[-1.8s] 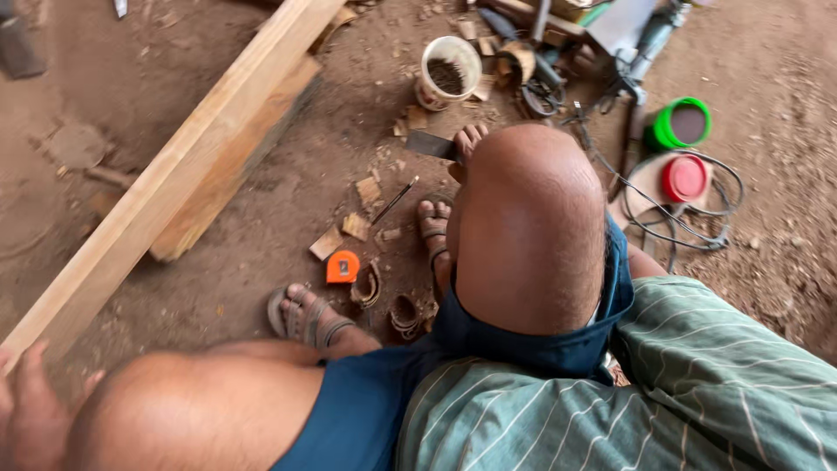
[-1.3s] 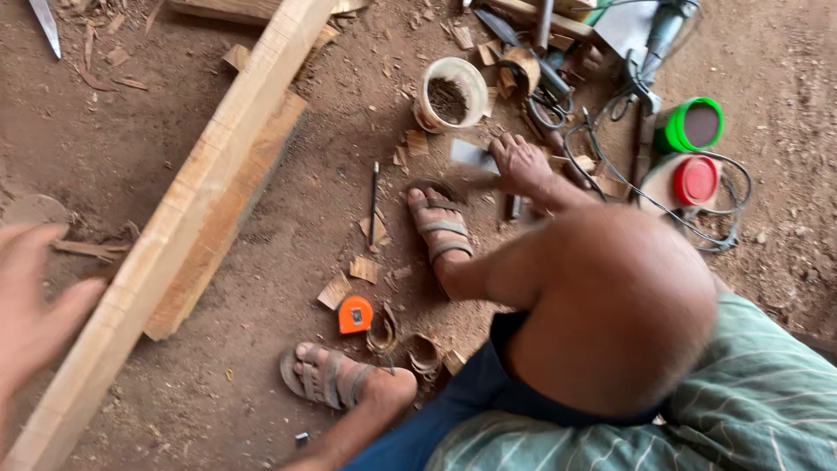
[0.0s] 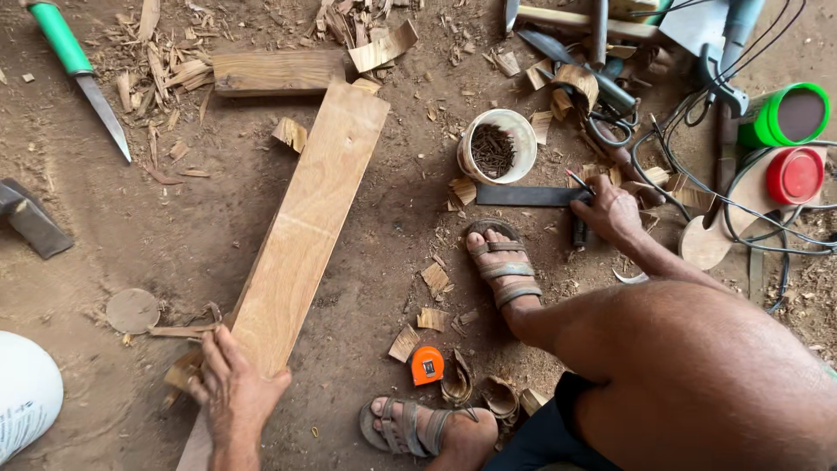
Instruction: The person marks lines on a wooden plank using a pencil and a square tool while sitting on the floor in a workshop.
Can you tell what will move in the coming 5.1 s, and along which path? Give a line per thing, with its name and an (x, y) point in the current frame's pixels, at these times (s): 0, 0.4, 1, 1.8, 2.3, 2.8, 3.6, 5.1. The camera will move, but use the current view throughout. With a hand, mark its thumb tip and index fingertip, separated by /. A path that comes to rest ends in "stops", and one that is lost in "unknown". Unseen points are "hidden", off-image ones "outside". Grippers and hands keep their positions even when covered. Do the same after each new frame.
long light wooden plank: (277, 288) (269, 318) (251, 324) (258, 330) (260, 332) (262, 332) (264, 334) (313, 242)
metal try square: (536, 196) (578, 215) (340, 161) (314, 159) (313, 161) (314, 161) (313, 163) (433, 111)
black pencil: (586, 187) (654, 218) (416, 175) (417, 181) (447, 177) (429, 189) (402, 184) (529, 172)
left hand: (290, 372)/(213, 324) (364, 233)/(308, 188) (366, 211)/(305, 166) (373, 227)/(335, 167) (373, 228)/(336, 171) (374, 227)/(339, 171) (373, 228)/(336, 168) (342, 141)/(267, 69)
right hand: (576, 204)/(590, 184) (641, 234)/(636, 226) (401, 181)/(396, 184) (422, 180)/(413, 182) (428, 188)/(410, 179) (402, 177)/(392, 164) (374, 179)/(366, 163) (498, 166)/(486, 160)

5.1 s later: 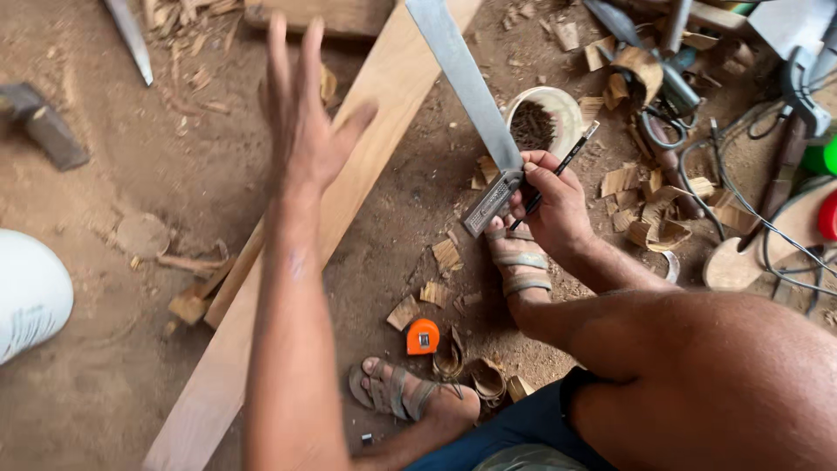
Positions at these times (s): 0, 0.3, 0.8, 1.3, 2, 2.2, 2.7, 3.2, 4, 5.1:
long light wooden plank: (327, 209) (342, 163) (332, 128) (339, 87) stops
metal try square: (473, 98) (436, 111) (394, 177) (337, 216) (264, 243) (252, 242) (221, 287) (215, 279) (218, 269) (278, 379)
black pencil: (556, 173) (530, 156) (505, 156) (443, 154) (337, 218) (356, 225) (268, 345) (247, 337) (310, 298) (331, 305)
left hand: (375, 115)/(311, 30) (291, 364)/(217, 312) (291, 316)/(230, 292) (398, 317)/(345, 287) (248, 337)/(260, 315) (237, 346)/(246, 318) (176, 423)/(183, 413) (161, 468)/(185, 432) (225, 420)/(213, 413) (290, 410)/(293, 400)
right hand: (530, 165)/(519, 158) (493, 170)/(481, 165) (447, 225)/(437, 222) (387, 257)/(379, 257) (291, 347)/(284, 324) (267, 339)/(267, 316) (266, 347)/(237, 342) (264, 336)/(233, 333) (267, 328)/(239, 320) (309, 401)/(298, 387)

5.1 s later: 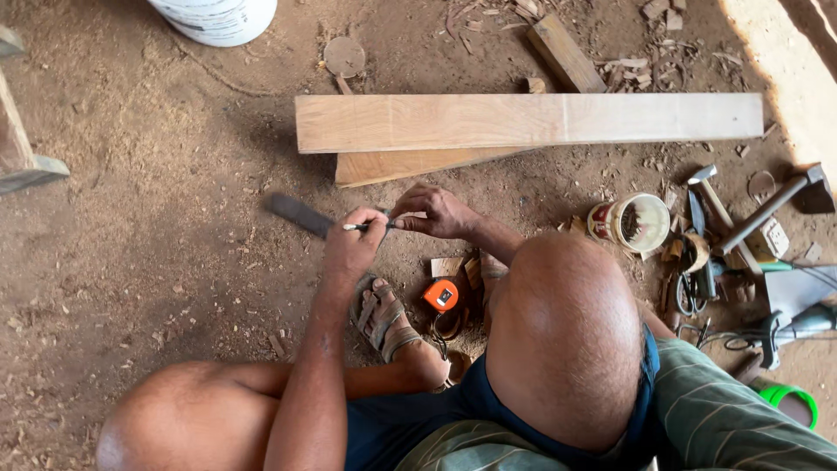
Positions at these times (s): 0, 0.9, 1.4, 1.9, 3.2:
long light wooden plank: (530, 120) (445, 122) (467, 120) (449, 101) (482, 124)
metal try square: (311, 220) (332, 241) stops
black pencil: (370, 226) (563, 280) stops
hand saw with gray handle: (791, 293) (791, 293) (791, 293) (791, 293) (809, 325)
left hand: (381, 220)/(383, 219) (321, 179)/(344, 111) (335, 143)/(362, 97) (344, 188)/(344, 155) (363, 148)/(363, 95)
right hand: (397, 230)/(394, 216) (595, 329)/(602, 324) (663, 348)/(668, 346) (776, 369)/(802, 379) (642, 201)/(645, 203)

